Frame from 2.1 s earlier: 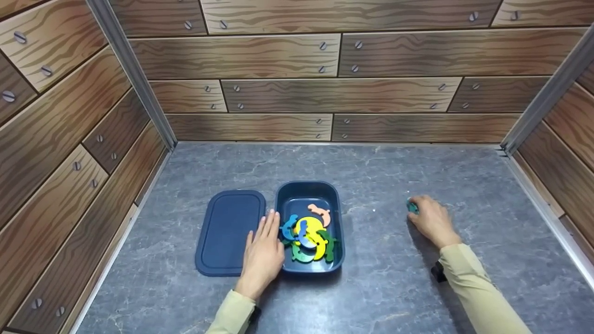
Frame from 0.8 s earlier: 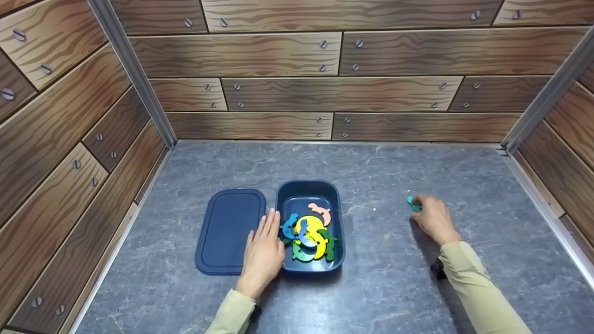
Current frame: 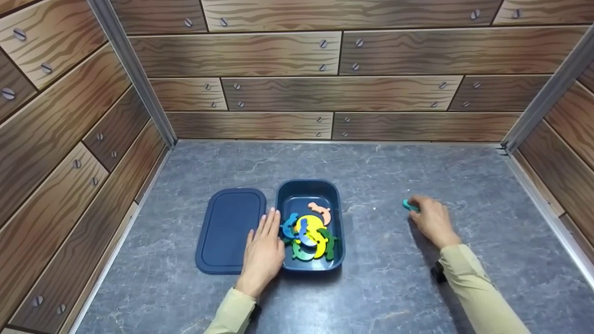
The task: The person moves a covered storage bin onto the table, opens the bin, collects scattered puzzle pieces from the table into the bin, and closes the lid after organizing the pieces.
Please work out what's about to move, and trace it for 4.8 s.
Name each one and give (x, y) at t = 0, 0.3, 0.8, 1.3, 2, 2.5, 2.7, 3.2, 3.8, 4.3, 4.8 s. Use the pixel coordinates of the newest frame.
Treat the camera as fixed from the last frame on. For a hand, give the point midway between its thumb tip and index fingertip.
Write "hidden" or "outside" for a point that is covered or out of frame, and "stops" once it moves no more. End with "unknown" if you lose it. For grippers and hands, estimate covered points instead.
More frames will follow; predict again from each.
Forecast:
teal animal-shaped puzzle piece: (410, 206) (406, 206) (397, 207) (385, 206) (371, 202) (357, 201) (351, 202) (335, 203) (321, 204) (312, 207) (304, 213)
right hand: (414, 211) (409, 210) (400, 211) (388, 211) (374, 207) (360, 207) (355, 208) (340, 209) (328, 210) (319, 212) (313, 217)

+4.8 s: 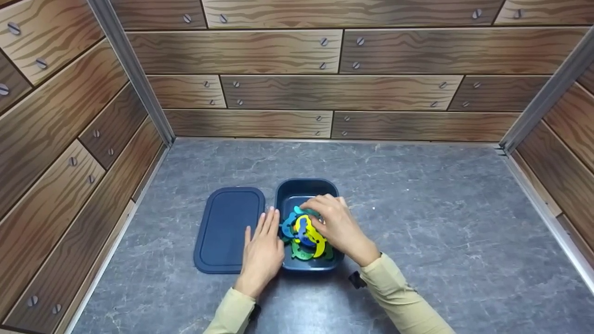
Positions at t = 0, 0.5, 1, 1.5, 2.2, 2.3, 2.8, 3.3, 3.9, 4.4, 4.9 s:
teal animal-shaped puzzle piece: (304, 212) (315, 219) (319, 214) (324, 209) stops
right hand: (313, 217) (311, 217) (312, 219) (301, 224) (274, 230) (269, 232) (248, 243) (242, 256) (258, 256) stops

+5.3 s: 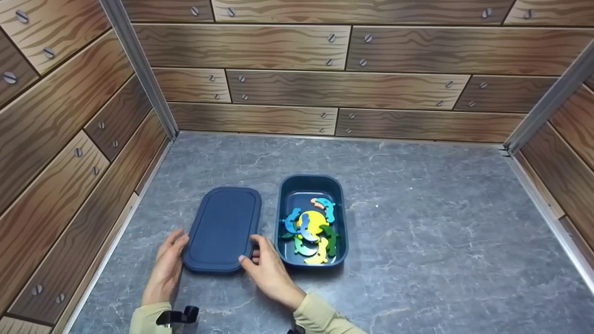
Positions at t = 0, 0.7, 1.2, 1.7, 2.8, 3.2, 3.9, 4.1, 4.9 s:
dark blue plastic bin lid: (224, 228) (222, 233) (222, 225) (226, 220) (259, 212) (277, 210) (299, 208) (304, 208) (313, 212)
left hand: (198, 235) (199, 246) (196, 240) (200, 236) (232, 231) (248, 228) (269, 226) (273, 226) (282, 230)
right hand: (257, 247) (260, 248) (260, 241) (265, 235) (301, 225) (318, 223) (339, 224) (343, 223) (350, 229)

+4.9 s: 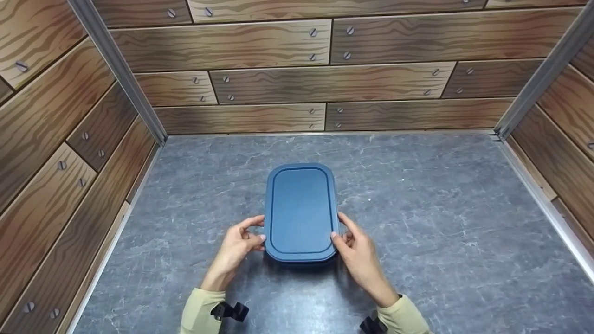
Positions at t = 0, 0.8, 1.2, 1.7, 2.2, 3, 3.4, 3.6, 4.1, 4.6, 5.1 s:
left hand: (275, 230) (277, 230) (277, 233) (277, 234) (280, 219) (307, 220) unknown
right hand: (342, 225) (343, 228) (344, 231) (344, 233) (332, 224) (313, 221) (313, 222) (313, 221) (320, 204) (316, 187) (313, 187)

